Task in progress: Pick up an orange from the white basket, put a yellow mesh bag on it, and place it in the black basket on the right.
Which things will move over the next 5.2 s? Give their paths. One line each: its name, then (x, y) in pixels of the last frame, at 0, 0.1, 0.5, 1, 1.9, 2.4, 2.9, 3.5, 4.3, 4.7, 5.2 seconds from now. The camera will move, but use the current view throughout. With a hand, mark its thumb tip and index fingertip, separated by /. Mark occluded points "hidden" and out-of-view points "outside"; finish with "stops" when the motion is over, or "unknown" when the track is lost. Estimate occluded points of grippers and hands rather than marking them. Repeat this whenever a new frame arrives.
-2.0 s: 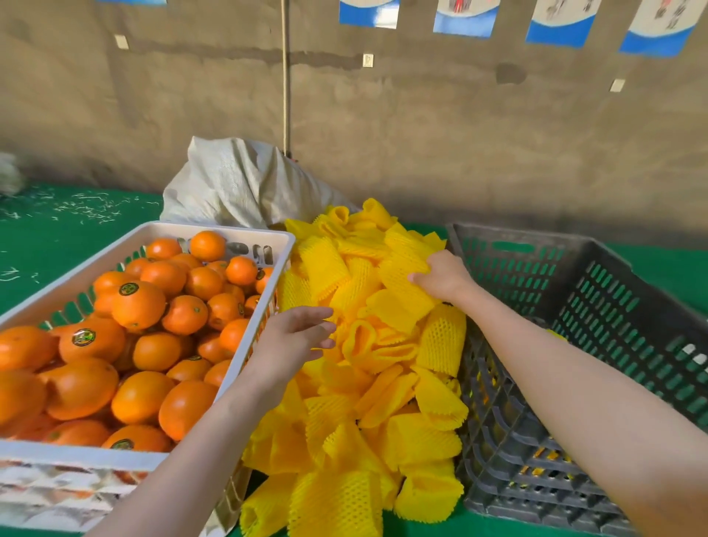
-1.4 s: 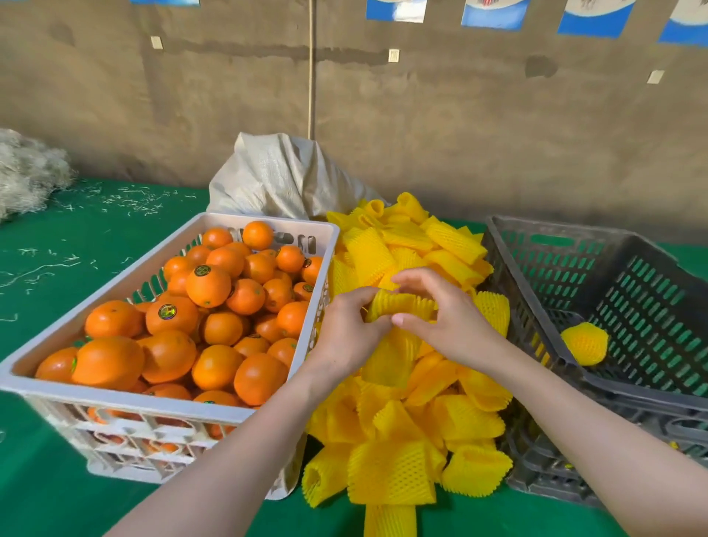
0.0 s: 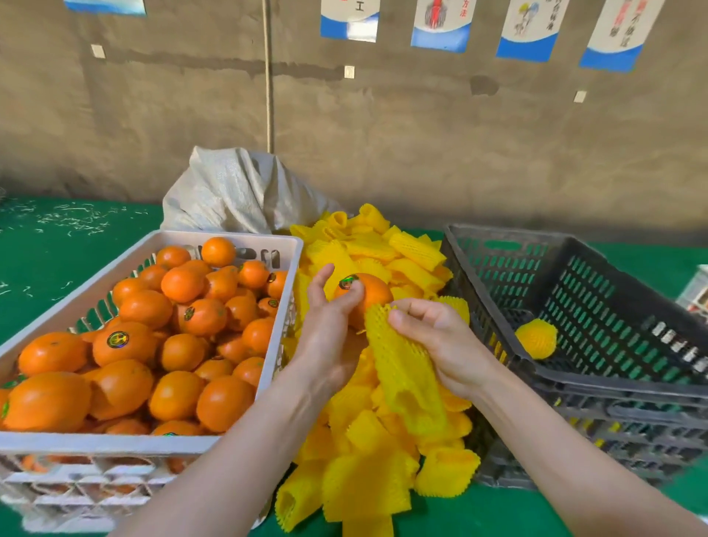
orange with a dark sticker: (363, 298) (370, 304) (379, 314) (377, 319) (402, 334) (409, 331) (408, 345) (400, 353) (384, 333) (411, 334) (425, 313)
yellow foam mesh sleeve: (405, 368) (417, 373) (419, 377) (416, 372) (421, 339) (419, 335) (417, 346) (405, 352) (391, 335) (418, 337) (436, 318)
left hand: (359, 281)/(347, 262) (371, 287)/(364, 265) (363, 287)/(370, 275) (397, 319)/(363, 285) (363, 294)/(406, 303) (365, 287)/(365, 330) (374, 297)/(367, 329) (389, 303)/(406, 316) (367, 284)/(387, 307) (386, 282)/(407, 300) (391, 285)/(399, 299)
right hand: (388, 317)/(372, 315) (391, 322)/(381, 320) (405, 310)/(402, 322) (403, 322)/(396, 318) (431, 300)/(423, 312) (437, 308)/(409, 315) (426, 309)/(398, 315) (426, 289)/(426, 337) (376, 385)/(388, 279) (397, 341)/(406, 296) (408, 331)/(428, 282)

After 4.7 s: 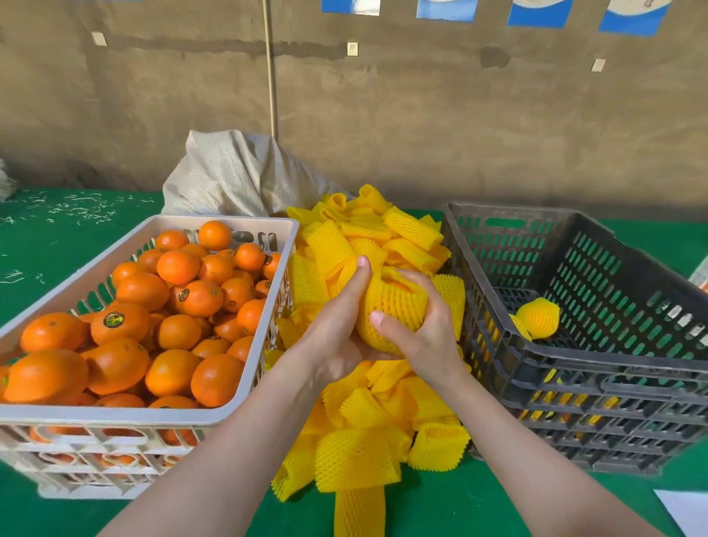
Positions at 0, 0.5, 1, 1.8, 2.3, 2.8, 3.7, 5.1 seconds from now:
orange with a dark sticker: (393, 310) (410, 289) (515, 311) hidden hidden hidden hidden hidden
orange: (200, 299) (200, 299) (200, 299) (200, 299) (198, 299) (194, 289) (352, 294) (385, 307)
yellow foam mesh sleeve: (393, 310) (410, 291) (515, 313) hidden hidden hidden hidden hidden
yellow foam mesh sleeve: hidden hidden (400, 329) (400, 329) (395, 327) (390, 325) (395, 306) (402, 350)
left hand: (368, 258)/(393, 276) (375, 261)/(387, 276) (374, 303)/(380, 311) (325, 291)/(336, 293) (206, 296)/(191, 275) (225, 275)/(195, 254) (369, 298)/(365, 283) (372, 289)/(388, 279)
right hand: (375, 315)/(387, 272) (388, 306)/(414, 258) (509, 322)/(503, 287) (501, 242)/(504, 233) (331, 304)/(326, 290) (328, 359)/(334, 315) (428, 268)/(397, 289) (399, 309)/(392, 304)

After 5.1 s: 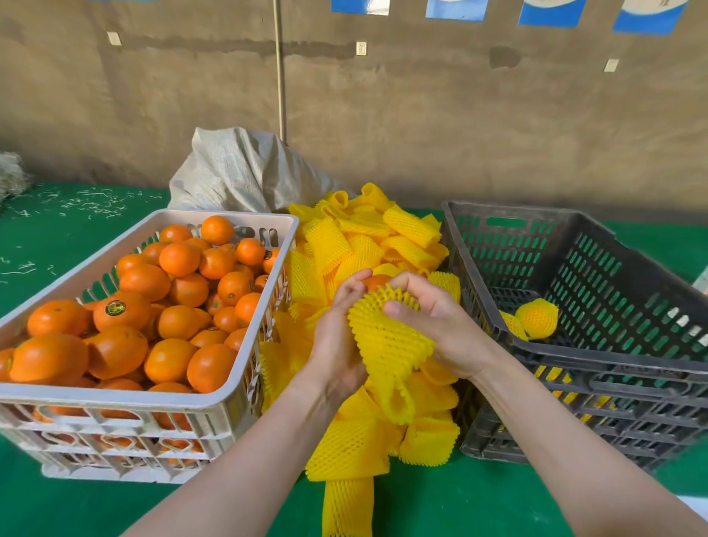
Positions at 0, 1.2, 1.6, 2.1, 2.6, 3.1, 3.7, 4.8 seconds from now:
orange: (375, 300) (384, 318) (385, 307) (401, 304) (405, 310) (403, 311) (390, 298) (392, 290)
yellow foam mesh sleeve: (391, 343) (398, 324) (386, 309) (406, 305) (406, 310) (402, 309) (391, 298) (389, 291)
left hand: (362, 283)/(378, 273) (332, 265)/(381, 293) (361, 270)/(392, 278) (364, 258)/(391, 283) (371, 261)/(360, 305) (366, 257)/(359, 299) (381, 255)/(398, 269) (357, 249)/(384, 261)
right hand: (385, 301)/(378, 296) (416, 287)/(408, 299) (415, 270)/(415, 301) (429, 263)/(390, 271) (416, 275)/(390, 276) (417, 277)/(394, 281) (418, 252)/(408, 281) (361, 316)/(395, 252)

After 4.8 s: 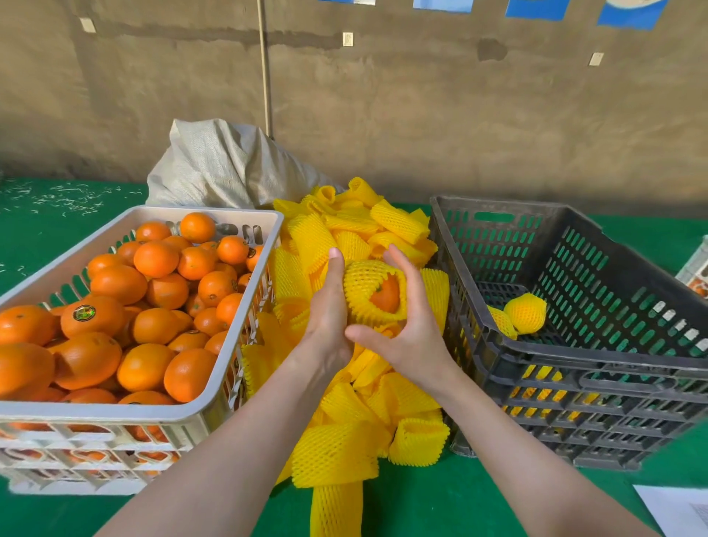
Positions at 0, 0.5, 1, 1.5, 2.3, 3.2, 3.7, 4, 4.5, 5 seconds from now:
orange: (377, 292) (371, 288) (378, 306) (514, 233) (548, 344) hidden hidden hidden hidden hidden
yellow foam mesh sleeve: (375, 292) (370, 288) (383, 309) (526, 243) (556, 344) (528, 336) stops
yellow foam mesh sleeve: hidden hidden hidden (388, 280) (388, 280) (377, 294) (348, 296) (322, 324) (284, 306) (265, 302)
left hand: (341, 248)/(370, 259) (322, 245)/(357, 254) (371, 271)/(385, 271) (376, 298)/(384, 301) (363, 313)/(375, 313) (318, 311)/(329, 304) (334, 281)/(318, 268) (321, 284)/(332, 295) (277, 249)/(293, 267) (202, 301)/(215, 314)
right hand: (345, 319)/(382, 251) (359, 316)/(385, 263) (371, 318)/(391, 261) (483, 250)/(507, 207) (537, 342)/(517, 308) (389, 311)/(385, 284) (365, 301)/(356, 288) (328, 318)/(320, 310) (275, 264)/(286, 262) (279, 274)/(274, 266)

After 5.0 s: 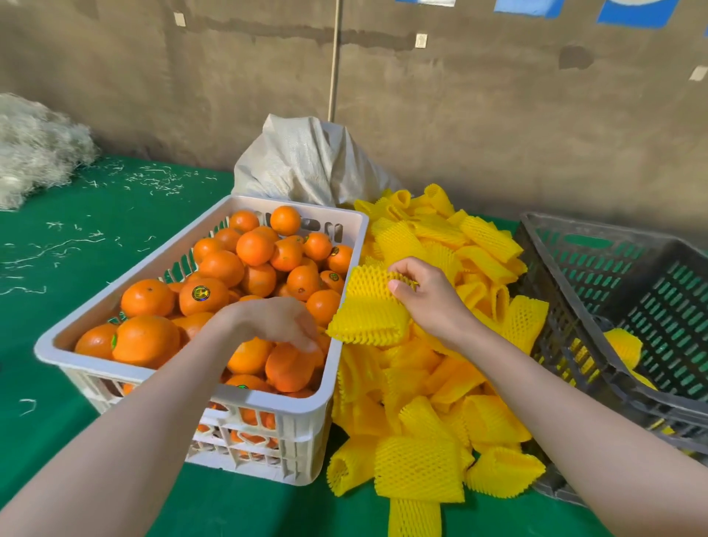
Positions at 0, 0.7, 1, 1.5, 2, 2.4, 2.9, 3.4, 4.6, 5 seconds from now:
orange: (290, 365) (386, 264) (430, 271) (439, 277) (443, 279) (435, 277) (445, 290) (467, 301) (485, 308) (463, 328)
yellow foam mesh sleeve: (372, 307) (454, 333) (476, 335) (470, 327) (488, 325) (467, 323) (446, 311) (479, 316) (498, 321) (461, 328)
left hand: (307, 296)/(318, 311) (393, 256)/(395, 249) (442, 261)/(413, 232) (433, 252)/(429, 244) (488, 295)/(429, 244) (463, 281)/(432, 250) (419, 270)/(443, 283) (439, 267)/(455, 269) (463, 265)/(450, 310) (438, 266)/(448, 303)
right hand: (387, 280)/(381, 271) (425, 303)/(406, 297) (445, 299)/(436, 305) (452, 283)/(455, 273) (458, 298)/(464, 270) (464, 276)/(457, 278) (489, 281)/(478, 310) (509, 258)/(492, 284) (497, 288)/(482, 283) (473, 290)/(470, 306)

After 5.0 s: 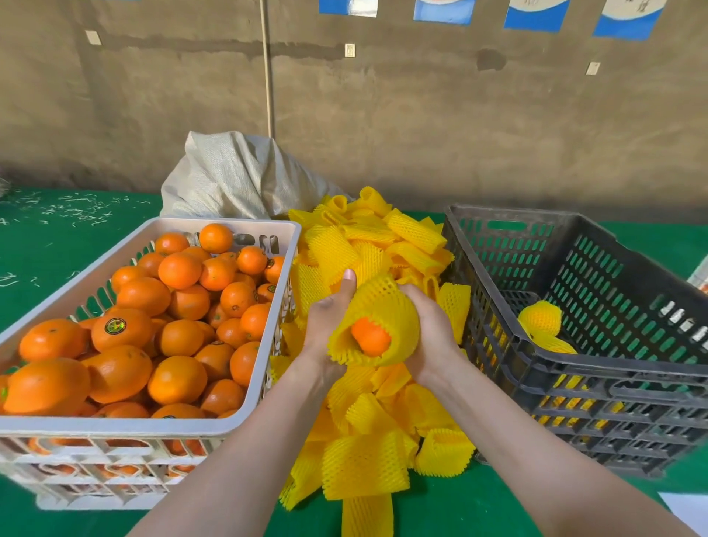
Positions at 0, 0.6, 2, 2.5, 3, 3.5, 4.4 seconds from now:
orange: (378, 322) (382, 307) (524, 230) (555, 339) (524, 331) hidden hidden
yellow foam mesh sleeve: (375, 322) (382, 306) (520, 234) (555, 340) (523, 331) hidden hidden
yellow foam mesh sleeve: (452, 312) (452, 312) (452, 312) (452, 312) (452, 312) (449, 317) (294, 337)
left hand: (352, 266)/(365, 300) (363, 271)/(401, 286) (391, 319)/(396, 323) (406, 324)/(411, 328) (378, 326)/(389, 327) (354, 326)/(365, 327) (305, 300)/(284, 294)
right hand: (387, 285)/(379, 300) (422, 259)/(422, 294) (491, 244)/(531, 203) (535, 353)/(516, 310) (512, 283)/(517, 262) (434, 303)/(438, 292) (282, 295)/(291, 292)

